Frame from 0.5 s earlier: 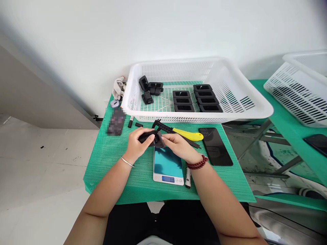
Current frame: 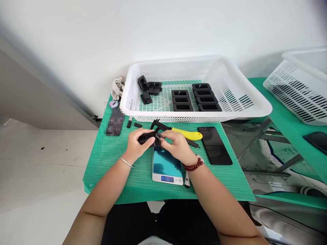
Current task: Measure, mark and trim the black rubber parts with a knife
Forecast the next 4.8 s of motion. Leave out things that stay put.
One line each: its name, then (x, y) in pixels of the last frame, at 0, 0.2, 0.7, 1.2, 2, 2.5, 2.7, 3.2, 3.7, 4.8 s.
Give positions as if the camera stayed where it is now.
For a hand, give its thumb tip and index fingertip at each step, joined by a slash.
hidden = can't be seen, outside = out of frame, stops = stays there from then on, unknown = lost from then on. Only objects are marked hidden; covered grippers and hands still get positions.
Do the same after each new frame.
black rectangular rubber part: (148, 137) (148, 136) (147, 138) (152, 133) (151, 134) (151, 138) (152, 138) (152, 140) (155, 136) (157, 133)
dark sandpaper piece: (158, 140) (159, 136) (159, 141) (166, 130) (169, 128) (170, 127) (164, 132) (160, 138) (163, 132) (166, 131)
left hand: (155, 138)/(155, 132) (155, 136)/(154, 131) (155, 138)/(154, 134) (154, 136)/(153, 127) (157, 141)/(150, 126) (156, 142)/(149, 129) (156, 143)/(151, 128) (156, 142)/(153, 130) (157, 140)/(148, 128) (158, 139)/(156, 131)
right hand: (160, 139)/(160, 144) (161, 135)/(160, 140) (160, 140)/(160, 146) (166, 129)/(164, 135) (172, 126)/(165, 127) (172, 127)/(167, 129) (167, 130)/(162, 132) (160, 136)/(165, 145) (162, 133)/(168, 139) (165, 130)/(169, 137)

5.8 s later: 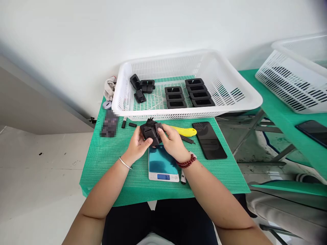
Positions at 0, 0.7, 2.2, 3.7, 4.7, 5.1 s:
black rectangular rubber part: (150, 133) (149, 133) (149, 132) (146, 131) (145, 136) (143, 136)
left hand: (152, 138)/(149, 131) (150, 138)/(147, 132) (147, 136)/(147, 130) (144, 133)/(144, 126) (149, 139)/(149, 130) (147, 137)/(148, 128)

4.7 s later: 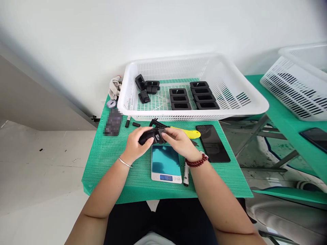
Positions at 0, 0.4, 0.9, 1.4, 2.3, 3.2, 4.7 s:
black rectangular rubber part: (149, 136) (148, 136) (150, 137) (149, 136) (150, 137) (149, 135) (142, 129)
dark sandpaper piece: (162, 135) (162, 134) (160, 136) (160, 135) (161, 134) (162, 133) (155, 142)
left hand: (153, 138)/(153, 130) (152, 137)/(153, 128) (155, 139)/(155, 131) (154, 137)/(154, 130) (155, 138)/(156, 131) (152, 137)/(152, 128) (139, 127)/(136, 124)
right hand: (161, 133)/(160, 139) (163, 131)/(164, 140) (159, 133)/(163, 141) (160, 133)/(162, 139) (160, 132)/(163, 140) (162, 131)/(161, 138) (187, 163)/(181, 159)

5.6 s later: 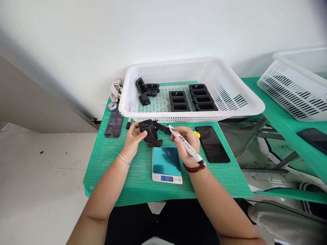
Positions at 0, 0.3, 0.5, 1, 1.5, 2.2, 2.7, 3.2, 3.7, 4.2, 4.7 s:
black rectangular rubber part: (148, 131) (150, 132) (150, 132) (153, 134) (145, 130) (145, 130) (147, 128) (157, 132) (150, 132) stops
white marker pen: (186, 144) (184, 147) (180, 149) (178, 144) (181, 147) (173, 148) (173, 141) (182, 140) (180, 150) (180, 146) (177, 143)
left hand: (147, 131)/(142, 126) (150, 133)/(144, 128) (150, 135)/(144, 128) (151, 136)/(146, 128) (145, 133)/(142, 127) (147, 133)/(144, 126) (144, 129)/(144, 123) (157, 142)/(153, 130) (155, 139)/(151, 128) (152, 138)/(150, 127) (151, 136)/(142, 123)
right hand: (175, 137)/(172, 131) (174, 138)/(171, 136) (169, 140)/(168, 139) (171, 137)/(169, 136) (170, 139)/(170, 136) (165, 141)/(164, 141) (163, 139)/(161, 129) (171, 138)/(170, 127) (170, 141)/(170, 139) (170, 137)/(170, 136) (166, 141)/(165, 131)

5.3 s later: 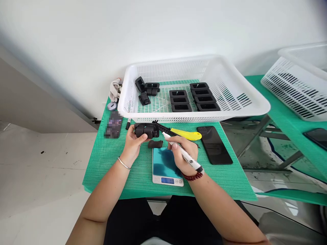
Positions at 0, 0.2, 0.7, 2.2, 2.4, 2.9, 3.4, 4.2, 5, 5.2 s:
black rectangular rubber part: (146, 130) (147, 131) (147, 130) (189, 68) (181, 71) (173, 86) (175, 89) hidden (177, 87) (177, 87)
black rectangular rubber part: (152, 91) (152, 91) (152, 91) hidden hidden hidden hidden (152, 86) (165, 156) (165, 163)
white marker pen: (182, 152) (180, 152) (185, 149) (190, 172) stops
left hand: (147, 134)/(140, 129) (149, 135)/(141, 130) (148, 134)/(142, 129) (184, 74)/(196, 54) (171, 79)/(175, 65) (166, 94)/(169, 89) (157, 86)/(161, 85) (148, 87)/(149, 86) (156, 162)/(159, 162) (159, 175)/(161, 160)
right hand: (173, 143)/(166, 141) (170, 143)/(164, 141) (177, 140)/(173, 136) (198, 72)/(188, 66) (186, 77)/(182, 71) (178, 90)/(176, 83) (176, 87)/(175, 82) (158, 82)/(159, 85) (181, 164)/(171, 157) (186, 166)/(174, 160)

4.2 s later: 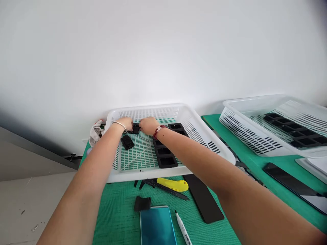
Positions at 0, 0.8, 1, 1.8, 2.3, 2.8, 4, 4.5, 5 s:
black rectangular rubber part: (135, 129) (156, 228) (157, 240) (159, 240) (160, 240) (159, 234) (126, 193) (133, 193) (134, 195)
yellow utility knife: (173, 184) (173, 184) (173, 184) (170, 183) (171, 182) (170, 180) (168, 191) (166, 198) (168, 194)
left hand: (132, 131)/(133, 130) (146, 243)/(149, 243) outside/(151, 239) (135, 192)/(134, 203) outside/(167, 234) (153, 243)/(162, 222) (120, 184)/(123, 185) (126, 189)/(129, 185) (129, 191)/(132, 186)
right hand: (141, 128)/(142, 129) (176, 243)/(163, 232) (182, 243)/(166, 234) (169, 182)/(164, 181) (170, 184)/(167, 181) (169, 187)/(167, 178) (166, 199)/(161, 189) (161, 206)/(161, 197) (163, 202)/(164, 194)

